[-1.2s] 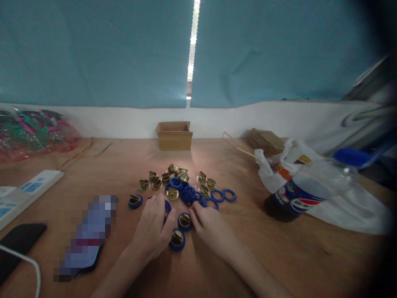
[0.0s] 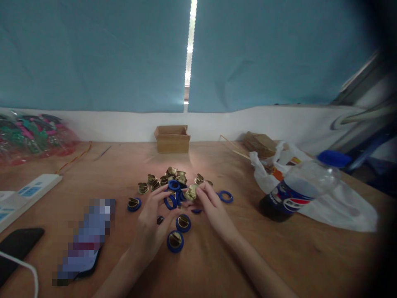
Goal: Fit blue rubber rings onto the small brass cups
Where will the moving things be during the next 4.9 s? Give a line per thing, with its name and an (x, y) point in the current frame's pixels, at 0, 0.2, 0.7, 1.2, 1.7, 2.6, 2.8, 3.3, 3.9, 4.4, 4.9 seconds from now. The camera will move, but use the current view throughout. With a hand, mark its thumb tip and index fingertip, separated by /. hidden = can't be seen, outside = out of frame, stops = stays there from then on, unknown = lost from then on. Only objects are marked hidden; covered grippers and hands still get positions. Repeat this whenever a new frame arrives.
blue rubber ring: (171, 201) (171, 200) (179, 209) (182, 211) (181, 211) (180, 205) stops
small brass cup: (191, 193) (185, 207) (180, 209) (182, 210) (180, 210) (180, 204) (183, 204) (183, 204) (180, 203) (180, 204) (179, 206)
left hand: (174, 208)/(171, 194) (173, 208)/(171, 193) (180, 217)/(177, 197) (183, 221)/(181, 203) (186, 222)/(183, 199) (184, 214)/(177, 193) (177, 204)/(175, 193) (177, 207)/(174, 194) (176, 205)/(168, 191) (178, 206)/(178, 198) (175, 203)/(179, 198)
right hand: (196, 188)/(197, 196) (186, 197)/(189, 200) (183, 206)/(185, 200) (190, 203)/(191, 195) (190, 203)/(190, 195) (186, 199)/(185, 197) (188, 197)/(188, 196) (188, 199)/(191, 195) (186, 202)/(187, 195) (186, 201)/(178, 198) (188, 205)/(179, 200)

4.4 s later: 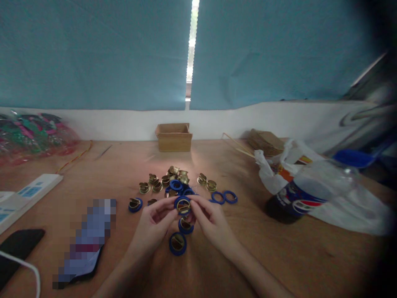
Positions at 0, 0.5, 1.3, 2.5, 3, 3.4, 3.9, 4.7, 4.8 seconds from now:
blue rubber ring: (182, 205) (182, 205) (174, 203) (174, 205) (174, 205) (178, 207) (177, 207) (179, 214) (180, 215)
small brass cup: (183, 206) (182, 208) (174, 202) (174, 204) (174, 204) (178, 207) (178, 207) (177, 215) (177, 215)
thin metal wire clip: hidden hidden hidden hidden (195, 194) (197, 189) (186, 205) hidden hidden
left hand: (181, 208)/(181, 199) (178, 205)/(182, 199) (181, 210)/(174, 193) (182, 211)/(174, 199) (182, 211)/(176, 200) (185, 216)/(174, 198) (183, 216)/(175, 198) (181, 218)/(184, 205) (181, 218)/(185, 206)
right hand: (189, 202)/(180, 199) (191, 207)/(181, 201) (216, 189)/(214, 186) (201, 195)/(198, 196) (198, 196)/(200, 200) (197, 185)/(202, 189) (190, 200)/(190, 203) (183, 211)/(185, 212) (183, 212)/(186, 214)

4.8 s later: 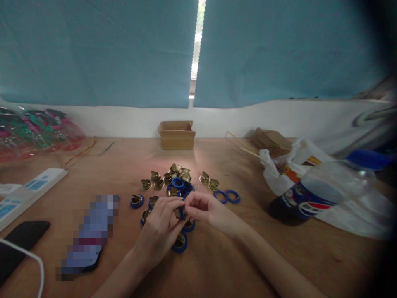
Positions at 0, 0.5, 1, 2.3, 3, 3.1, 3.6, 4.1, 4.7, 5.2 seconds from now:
blue rubber ring: (181, 213) (180, 211) (177, 208) (177, 213) (182, 210) (182, 212) (183, 209) (180, 207) (154, 194) hidden
small brass cup: (179, 213) (177, 212) (175, 209) (175, 213) (182, 209) (183, 210) (184, 208) (178, 207) (152, 193) hidden
thin metal wire clip: hidden hidden (181, 206) hidden (181, 198) (181, 198) (182, 197) hidden hidden hidden
left hand: (183, 216)/(186, 204) (181, 214)/(183, 202) (178, 212)/(177, 197) (177, 215)/(178, 205) (179, 204)/(184, 199) (180, 205)/(185, 201) (181, 207)/(183, 199) (184, 216)/(180, 199) (159, 195)/(159, 185) (171, 214)/(174, 210)
right hand: (185, 210)/(187, 212) (182, 212)/(187, 215) (180, 212)/(184, 215) (180, 217)/(184, 221) (183, 199)/(191, 211) (183, 200)/(191, 212) (184, 198)/(190, 207) (185, 202)/(187, 200) (196, 191)/(197, 196) (192, 197)/(191, 202)

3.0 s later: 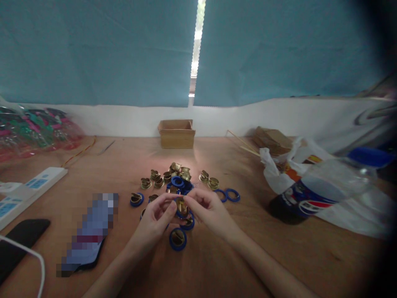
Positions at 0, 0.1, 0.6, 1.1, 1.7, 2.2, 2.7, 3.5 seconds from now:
blue rubber ring: (181, 209) (182, 210) (182, 207) (180, 205) (153, 193) hidden hidden hidden
small brass cup: (182, 207) (182, 208) (183, 207) (177, 205) (151, 192) hidden hidden hidden
left hand: (178, 203)/(184, 198) (180, 203)/(185, 199) (181, 206)/(183, 198) (184, 214)/(180, 197) (159, 194)/(159, 183) (170, 212)/(174, 209) (173, 207)/(173, 206) (170, 194)/(174, 188)
right hand: (183, 197)/(190, 209) (182, 198)/(190, 210) (184, 197)/(189, 205) (184, 201)/(187, 199) (195, 190)/(197, 195) (191, 196)/(191, 200) (181, 200)/(183, 199) (199, 188)/(201, 196)

